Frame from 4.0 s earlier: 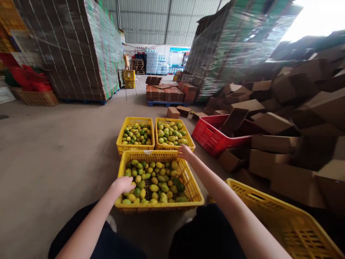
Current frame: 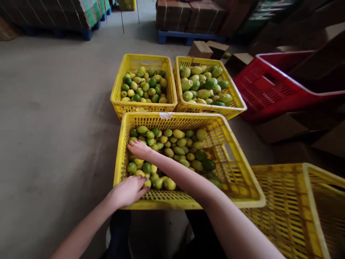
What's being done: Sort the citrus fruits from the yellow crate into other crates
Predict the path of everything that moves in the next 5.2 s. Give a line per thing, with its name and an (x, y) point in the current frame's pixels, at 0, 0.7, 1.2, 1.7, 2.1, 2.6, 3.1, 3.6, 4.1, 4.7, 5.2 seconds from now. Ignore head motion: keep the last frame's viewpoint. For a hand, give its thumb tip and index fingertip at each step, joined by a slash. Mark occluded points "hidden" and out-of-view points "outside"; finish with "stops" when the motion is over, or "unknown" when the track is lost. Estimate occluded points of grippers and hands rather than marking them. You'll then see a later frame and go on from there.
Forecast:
large pale yellow lemon: hidden hidden (155, 162) (178, 158) (158, 137) (171, 137) (172, 137) (169, 136) (163, 139) (160, 138) (154, 134)
small green lemon: (133, 142) (181, 141) (174, 145) (184, 137) (185, 134) (184, 136) (184, 137) (185, 136) (182, 140) (187, 140) (190, 145)
left hand: (149, 186)/(147, 182) (155, 161)/(158, 153) (161, 174)/(164, 174) (179, 153)/(176, 154) (156, 122)/(165, 130) (178, 142)/(171, 131) (178, 142)/(174, 129) (173, 133)/(168, 129) (160, 132)/(168, 133) (158, 130)/(168, 129) (153, 125)/(161, 126)
right hand: (132, 154)/(129, 147) (178, 140)/(180, 139) (171, 151)/(173, 144) (181, 142)/(183, 136) (187, 129)/(183, 132) (181, 140)/(184, 131) (181, 142)/(185, 132) (184, 139)/(184, 133) (185, 136)/(182, 137) (190, 131)/(187, 134) (188, 134)/(187, 140)

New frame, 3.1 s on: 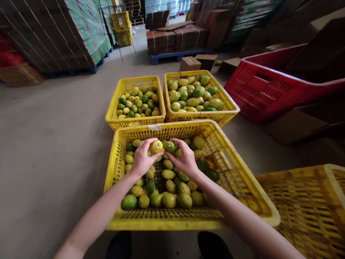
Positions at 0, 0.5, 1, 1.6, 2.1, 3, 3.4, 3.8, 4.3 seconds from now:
large pale yellow lemon: (156, 147) (155, 147) (151, 150) (148, 150) (140, 147) (150, 157) (154, 159) (162, 155) (172, 146)
small green lemon: (169, 147) (170, 146) (170, 149) (176, 149) (177, 154) (168, 147) (158, 148) stops
left hand: (162, 152)/(158, 140) (156, 143)/(154, 140) (147, 144)/(155, 144) (145, 142)/(155, 141) (139, 138)/(146, 138) (149, 145)/(156, 143) (151, 147)/(157, 146) (154, 149)/(158, 149) (163, 154)/(154, 143)
right hand: (167, 151)/(170, 141) (167, 149)/(169, 142) (171, 145)/(168, 147) (178, 140)/(175, 143) (173, 144)/(173, 149) (166, 150)/(166, 140) (151, 171)/(152, 149) (158, 167)/(162, 146) (169, 152)/(173, 140)

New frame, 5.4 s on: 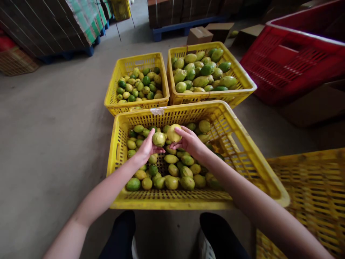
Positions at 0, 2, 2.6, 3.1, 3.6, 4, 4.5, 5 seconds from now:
large pale yellow lemon: (174, 133) (184, 133) (176, 147) (213, 86) stops
small green lemon: (158, 140) hidden (135, 64) stops
smooth deep yellow lemon: (177, 128) (177, 128) (177, 128) (177, 128) (177, 128) (176, 129) (200, 114) (184, 137)
right hand: (173, 130)/(174, 130) (183, 125)/(184, 127) (169, 143)/(173, 142) (216, 75)/(212, 83) (189, 129)/(189, 128) (177, 134)/(178, 125) (198, 118)/(200, 112) (180, 140)/(180, 134)

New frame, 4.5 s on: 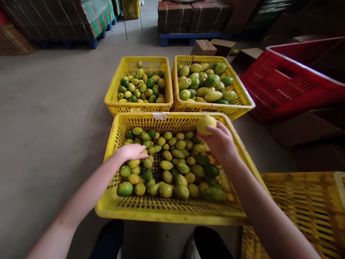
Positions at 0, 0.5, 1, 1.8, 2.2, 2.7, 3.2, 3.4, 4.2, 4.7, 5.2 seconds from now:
smooth deep yellow lemon: (206, 125) (187, 146) (189, 147) (186, 146) (183, 149) (188, 139) (182, 146) (180, 146) (184, 146) (187, 140) (191, 139)
elongated light green lemon: hidden hidden hidden (167, 139) (158, 131) (153, 138) (158, 148) (157, 147) (170, 147) (168, 137) (170, 139)
left hand: (148, 156)/(145, 152) (160, 151)/(159, 147) (162, 154)/(157, 149) (169, 142)/(165, 137) (155, 124)/(164, 129) (147, 121)/(159, 132) (161, 129)/(165, 146) (156, 131)/(161, 140) (165, 140)/(171, 140) (176, 145)/(168, 132) (176, 148)/(170, 132)
right hand: (202, 129)/(203, 123) (180, 148)/(180, 141) (180, 149)/(181, 143) (178, 149)/(180, 141) (175, 150)/(177, 142) (183, 135)/(181, 135) (182, 137)/(176, 145) (179, 138)/(178, 145) (180, 137)/(180, 141) (181, 139)/(188, 135) (181, 143)/(183, 130)

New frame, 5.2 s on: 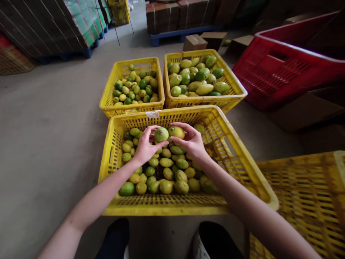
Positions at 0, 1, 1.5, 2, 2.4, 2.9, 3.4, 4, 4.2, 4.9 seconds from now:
smooth deep yellow lemon: (176, 133) (175, 142) (180, 140) (180, 142) (180, 143) (167, 139) (162, 144) (156, 150) stops
elongated light green lemon: (161, 135) (162, 144) (157, 140) (152, 141) (152, 144) (154, 146) (161, 145) (173, 152) stops
left hand: (168, 144)/(161, 129) (161, 131)/(163, 142) (153, 132)/(160, 132) (151, 131)/(158, 130) (155, 132)/(159, 138) (153, 132)/(161, 130) (155, 139)/(160, 138) (155, 135)/(164, 146) (160, 140)/(168, 151) (159, 139)/(167, 150)
right hand: (171, 138)/(173, 125) (173, 130)/(171, 134) (174, 131)/(179, 134) (176, 131)/(175, 134) (174, 133)/(174, 135) (161, 142)/(163, 130) (155, 151)/(158, 139) (171, 136)/(168, 146) (170, 139)/(169, 147) (171, 142)/(167, 152)

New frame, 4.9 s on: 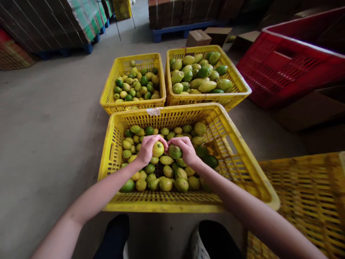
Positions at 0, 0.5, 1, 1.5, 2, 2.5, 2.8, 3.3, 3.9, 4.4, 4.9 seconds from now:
smooth deep yellow lemon: (157, 149) (156, 147) (153, 140) (153, 141) (154, 144) (154, 143) (152, 143) stops
elongated light green lemon: (175, 150) (175, 150) (172, 140) (174, 140) (176, 143) (175, 143) (175, 144) (175, 143) stops
left hand: (160, 136)/(168, 147) (157, 133)/(165, 143) (148, 134)/(155, 133) (151, 132)/(157, 134) (151, 135)/(156, 135) (155, 134)/(158, 135) (154, 133)/(157, 135) (154, 133)/(157, 135) (151, 131)/(158, 129) (153, 129)/(158, 132) (151, 129)/(156, 133)
right hand: (172, 140)/(168, 150) (172, 140)/(168, 150) (171, 134)/(169, 136) (174, 133)/(171, 136) (174, 131)/(171, 137) (174, 132)/(172, 136) (174, 132)/(173, 137) (172, 132)/(172, 136) (172, 132)/(172, 134) (173, 132)/(172, 133) (178, 128)/(172, 133)

